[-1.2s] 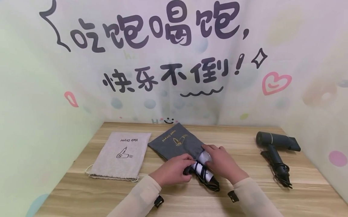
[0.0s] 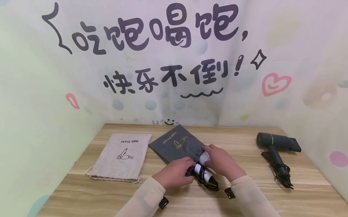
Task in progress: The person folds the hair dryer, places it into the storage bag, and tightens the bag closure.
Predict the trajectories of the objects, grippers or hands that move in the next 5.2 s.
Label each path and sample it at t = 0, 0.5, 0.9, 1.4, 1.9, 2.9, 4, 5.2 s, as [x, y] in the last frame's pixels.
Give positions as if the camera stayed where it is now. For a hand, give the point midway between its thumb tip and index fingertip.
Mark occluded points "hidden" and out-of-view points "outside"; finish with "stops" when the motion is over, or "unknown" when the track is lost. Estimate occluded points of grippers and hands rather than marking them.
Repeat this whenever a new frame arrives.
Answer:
dark gray drawstring bag: [178, 145] [180, 144] [182, 143] [184, 142] [187, 140] stops
white folded hair dryer: [203, 169] [202, 168] [201, 168] [198, 168] [194, 166] stops
left hand: [194, 171] [192, 170] [192, 170] [190, 166] [186, 164] [187, 165] [192, 167] [185, 171]
right hand: [204, 155] [202, 156] [202, 156] [201, 158] [197, 159] [201, 158] [199, 163] [200, 163]

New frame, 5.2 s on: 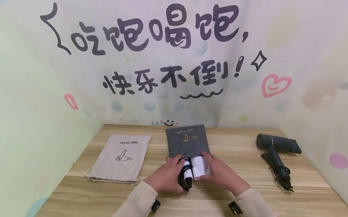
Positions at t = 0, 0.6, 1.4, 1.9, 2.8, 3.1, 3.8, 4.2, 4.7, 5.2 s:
white folded hair dryer: [194, 168] [193, 167] [193, 166] [193, 166] [193, 166] [193, 166] [192, 164] [193, 164] [192, 162] [193, 161]
left hand: [185, 173] [184, 172] [183, 169] [184, 169] [186, 172] [185, 172] [185, 170] [186, 169] [183, 166] [184, 164]
right hand: [199, 165] [199, 163] [200, 163] [201, 163] [204, 163] [202, 163] [202, 162] [203, 160] stops

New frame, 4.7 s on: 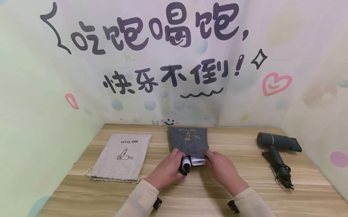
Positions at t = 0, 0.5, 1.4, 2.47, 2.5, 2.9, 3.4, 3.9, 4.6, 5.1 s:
dark gray drawstring bag: [189, 142] [188, 142] [189, 142] [190, 143] [190, 143] [192, 144] [192, 145] stops
white folded hair dryer: [193, 161] [194, 159] [192, 155] [186, 156] [186, 156] hidden hidden hidden hidden hidden
left hand: [184, 165] [184, 163] [185, 157] [182, 159] [182, 158] [180, 159] [179, 162] [177, 167] [172, 169] [169, 173]
right hand: [205, 160] [205, 158] [205, 155] [204, 156] [204, 156] [205, 158] [205, 160] [206, 167] [206, 165] [220, 165]

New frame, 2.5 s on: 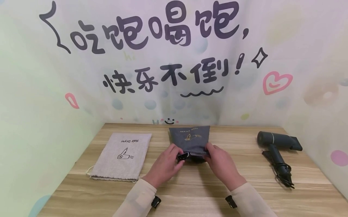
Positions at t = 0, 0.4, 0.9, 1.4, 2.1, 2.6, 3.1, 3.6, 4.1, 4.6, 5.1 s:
left hand: [182, 158] [180, 158] [179, 161] [177, 166] [172, 168] [169, 172] [169, 172] [174, 168] [172, 172] [168, 170] [166, 172]
right hand: [204, 155] [205, 157] [205, 159] [206, 166] [206, 164] [220, 165] [220, 167] [221, 164] [221, 163] [224, 164] [229, 166]

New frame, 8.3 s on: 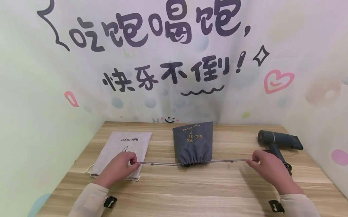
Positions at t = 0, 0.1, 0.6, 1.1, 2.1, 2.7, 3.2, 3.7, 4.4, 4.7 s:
left hand: [137, 165] [138, 165] [160, 166] [186, 163] [173, 168] [174, 168] [162, 169] [143, 167] [141, 171] [138, 172]
right hand: [249, 164] [248, 164] [243, 167] [242, 167] [242, 167] [239, 168] [242, 169] [244, 169] stops

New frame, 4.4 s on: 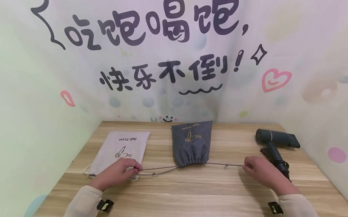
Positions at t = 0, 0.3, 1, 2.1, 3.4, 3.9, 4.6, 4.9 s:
left hand: [140, 171] [136, 172] [141, 173] [138, 167] [129, 164] [127, 164] [138, 169] [128, 165]
right hand: [243, 169] [244, 169] [243, 170] [244, 170] [252, 167] [253, 167] [245, 167] [255, 162]

